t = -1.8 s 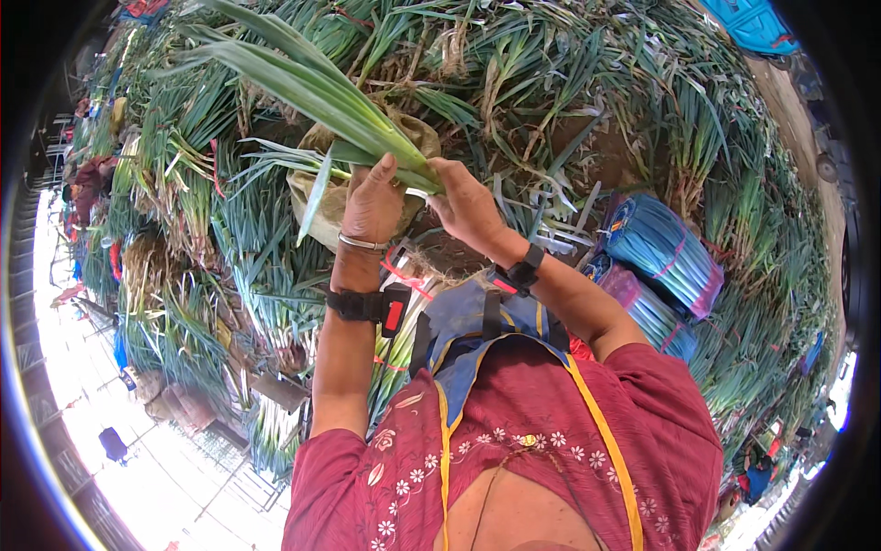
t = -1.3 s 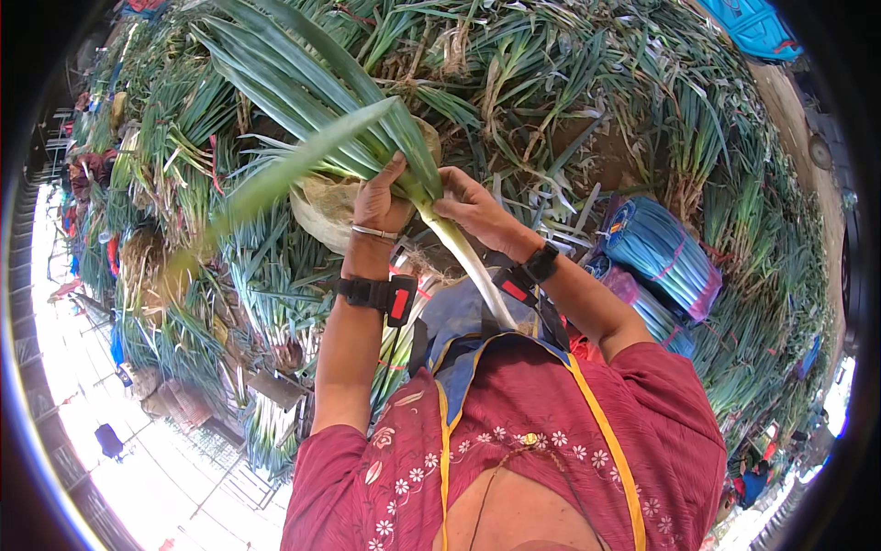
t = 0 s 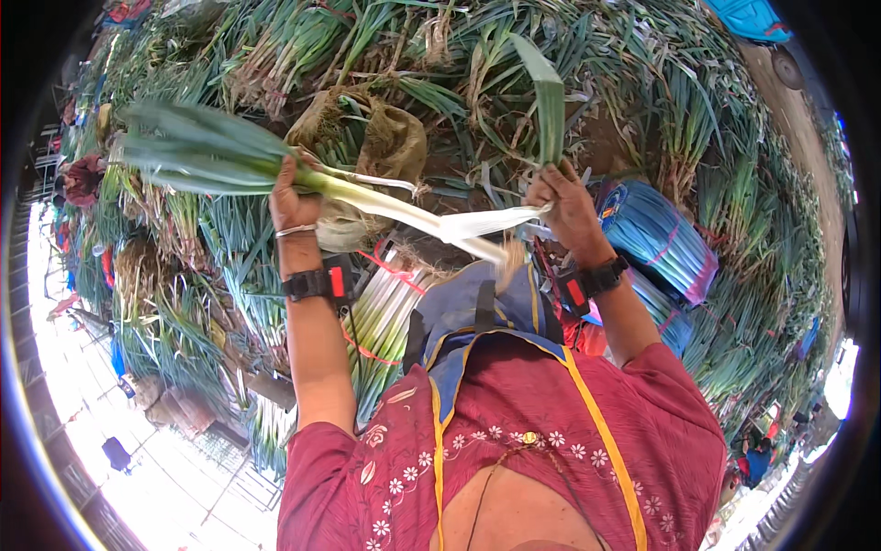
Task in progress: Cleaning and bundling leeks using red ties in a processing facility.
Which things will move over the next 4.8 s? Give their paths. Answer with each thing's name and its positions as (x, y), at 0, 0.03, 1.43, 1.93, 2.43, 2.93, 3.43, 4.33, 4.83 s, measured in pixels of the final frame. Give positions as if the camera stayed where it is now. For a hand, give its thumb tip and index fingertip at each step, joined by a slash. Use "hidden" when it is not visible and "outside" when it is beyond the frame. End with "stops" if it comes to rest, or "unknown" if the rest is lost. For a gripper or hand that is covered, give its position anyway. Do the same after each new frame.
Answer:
large leek with white stalk: (319, 182) (312, 182) (333, 178) (368, 180) (382, 187) (388, 189) (403, 194) (350, 202) (296, 229)
leek leaf with white sheath: hidden hidden hidden hidden hidden (403, 156) (427, 150) (515, 160) (692, 163)
left hand: (285, 157)/(296, 150) (275, 159)/(287, 151) (314, 154)/(283, 152) (345, 156)/(348, 140) (360, 155)/(359, 135) (386, 167)/(370, 153) (382, 198)/(379, 159) (293, 176)/(329, 176) (230, 232)/(259, 220)
right hand: (548, 165)/(547, 168) (554, 164)/(554, 168) (386, 206)/(392, 177) (383, 201)/(372, 162) (389, 195)/(386, 169) (399, 203)/(397, 180) (421, 199)/(419, 180) (519, 176)/(511, 176) (701, 130)/(688, 116)

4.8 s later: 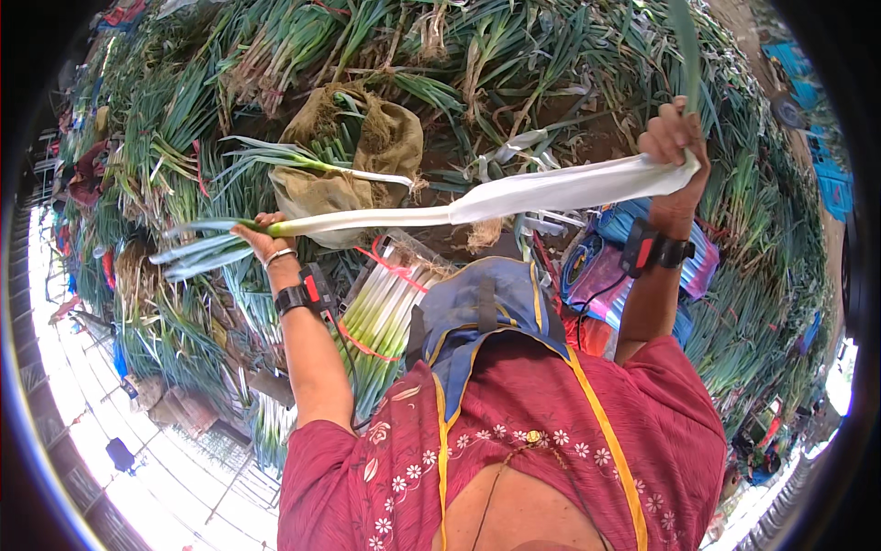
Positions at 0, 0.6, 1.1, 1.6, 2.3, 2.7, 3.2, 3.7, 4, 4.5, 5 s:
large leek with white stalk: (292, 227) (257, 250) (310, 195) (330, 181) (366, 180) (380, 197) (381, 201) (381, 198) (369, 209) (374, 205) (385, 196)
leek leaf with white sheath: (688, 154) (570, 45) hidden hidden hidden hidden hidden hidden hidden hidden hidden
long green leek leaf: hidden hidden hidden hidden hidden hidden hidden (391, 122) (441, 116) hidden hidden
left hand: (227, 231)/(255, 219) (214, 260)/(225, 252) (278, 176)/(289, 174) (306, 154)/(312, 152) (344, 152)/(351, 139) (363, 162)/(364, 148) (374, 163)/(364, 159) (375, 183)/(381, 169) (370, 191)/(371, 190) (384, 182)/(372, 176) (381, 173)/(378, 175)
right hand: (697, 120)/(683, 106) (594, 49)/(616, 43) (381, 213)/(365, 179) (408, 182)/(391, 177) (371, 178)/(365, 163) (378, 192)/(370, 170) (383, 209)/(390, 183) (422, 201)/(418, 179) (476, 175)/(459, 149) (425, 208)/(413, 181) (413, 225)/(415, 206)

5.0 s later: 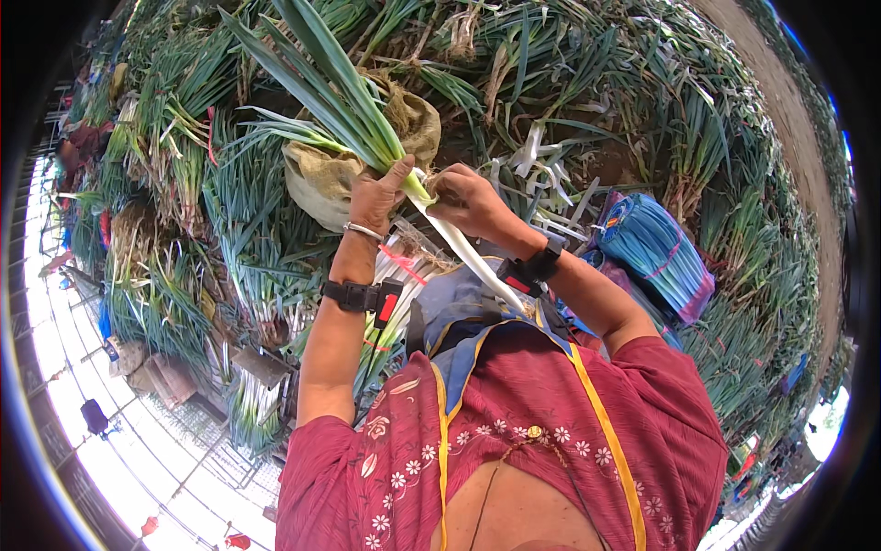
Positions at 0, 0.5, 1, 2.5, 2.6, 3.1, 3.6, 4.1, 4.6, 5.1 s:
large leek with white stalk: (407, 179) (361, 180) (298, 203) (313, 195) (310, 193) (296, 212) (293, 223) (303, 228) (318, 207) (313, 177)
thin strip of leek sheath: hidden (491, 208) (640, 108) hidden hidden hidden hidden hidden hidden hidden
white piece of leek skin: hidden hidden hidden (453, 206) (476, 187) (567, 138) hidden hidden hidden hidden
left hand: (408, 155)/(402, 158) (358, 147)/(352, 150) (293, 173)/(290, 181) (299, 167)/(286, 183) (290, 169)/(279, 190) (263, 193)/(260, 214) (263, 204)/(260, 228) (288, 220)/(286, 217) (300, 195)/(300, 197) (303, 162)/(301, 166)
right hand: (432, 211)/(436, 193) (492, 216)/(497, 201) (690, 110)/(681, 92) (478, 212)/(479, 203) (486, 205)/(489, 196) (580, 123)/(574, 120) (482, 218)/(471, 194) (479, 223)/(480, 218) (514, 178)/(518, 173) (555, 175)/(556, 156)

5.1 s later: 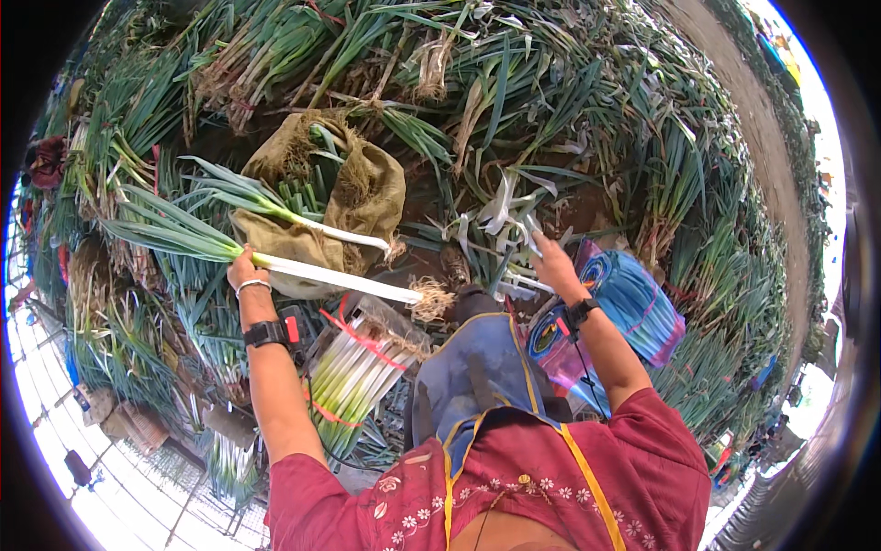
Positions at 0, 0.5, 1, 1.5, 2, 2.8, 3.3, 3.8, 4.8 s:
large leek with white stalk: (262, 260) (294, 238) (293, 248) (296, 248) (297, 246) (298, 248) (300, 249) (301, 244) (271, 247)
leek with dirty brown stalk: hidden hidden hidden (414, 61) (418, 59) (430, 70) (417, 85) (413, 79) (408, 211)
left hand: (248, 244)/(247, 246) (308, 217)/(273, 224) (305, 231)/(277, 241) (306, 234)/(285, 239) (307, 234)/(286, 238) (309, 234)/(285, 237) (307, 232)/(279, 236) (310, 227)/(281, 230) (406, 202)/(422, 196)
right hand: (534, 257)/(535, 233) (485, 221)/(480, 207) (429, 110)/(429, 102) (410, 79)/(417, 74) (403, 86)/(410, 70) (437, 123)/(444, 118) (422, 163)/(430, 160) (416, 136)/(417, 134) (521, 382)/(513, 376)

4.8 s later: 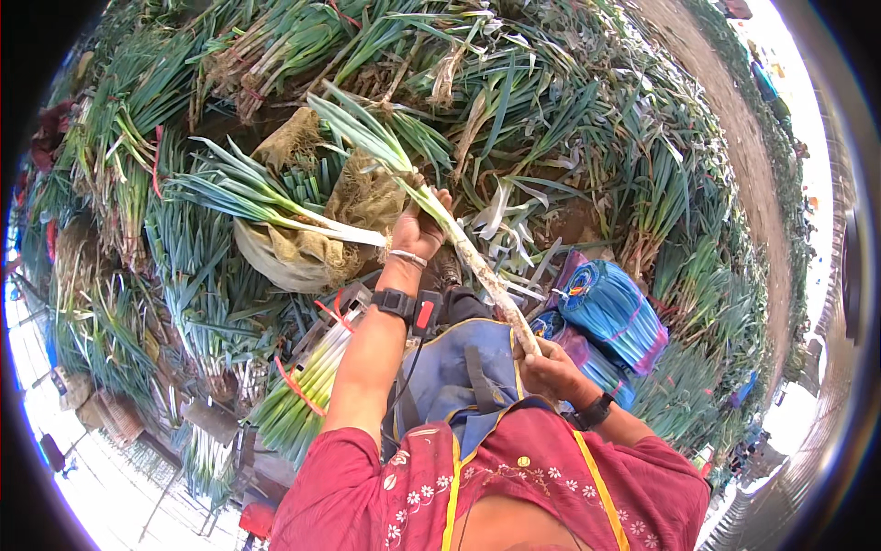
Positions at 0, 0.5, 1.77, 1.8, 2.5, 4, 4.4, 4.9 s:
leek with dirty brown stalk: (424, 197) (463, 234) (437, 292) (442, 292) (431, 276) (571, 231) (538, 210) (546, 183)
short green leek leaf: hidden hidden (456, 241) (465, 242) (650, 223) hidden hidden hidden
left hand: (419, 192)/(433, 188) (450, 230)/(451, 218) (434, 237)/(437, 222) (436, 236)/(439, 222) (440, 220)/(443, 215) (515, 354)/(521, 342) (513, 336)/(510, 330) (474, 331)/(462, 305)
right hand: (526, 359)/(517, 356) (515, 319)/(507, 302) (453, 297)/(458, 274) (456, 298)/(460, 276) (628, 255)/(625, 221) (631, 203)/(566, 178) (557, 198)/(524, 188) (551, 182)/(536, 164)

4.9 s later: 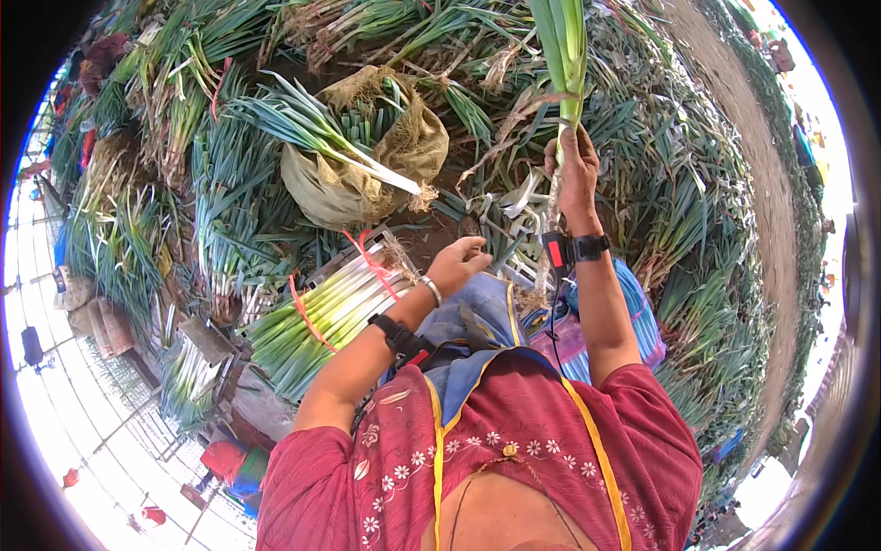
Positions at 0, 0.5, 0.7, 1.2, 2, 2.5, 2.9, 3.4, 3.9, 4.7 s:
leek with dirty brown stalk: (567, 131) (574, 134) (588, 131) (592, 121) hidden hidden hidden hidden hidden hidden
left hand: (488, 259)/(481, 239) (440, 264)/(437, 256) (446, 267)/(442, 259) (432, 263)/(430, 259) (395, 273)/(365, 235) (428, 352)/(416, 298) (452, 293)/(442, 275) (498, 329)/(499, 304) (325, 343)/(319, 335) (315, 338)/(312, 330)
right hand: (571, 128)/(562, 118) (587, 138)/(568, 144) (601, 134)/(581, 138) (598, 118)/(588, 116) (372, 266)/(363, 240) (388, 326)/(383, 288) (510, 261)/(473, 244) (468, 322)/(452, 309) (451, 278)/(450, 267) (398, 273)/(392, 265)

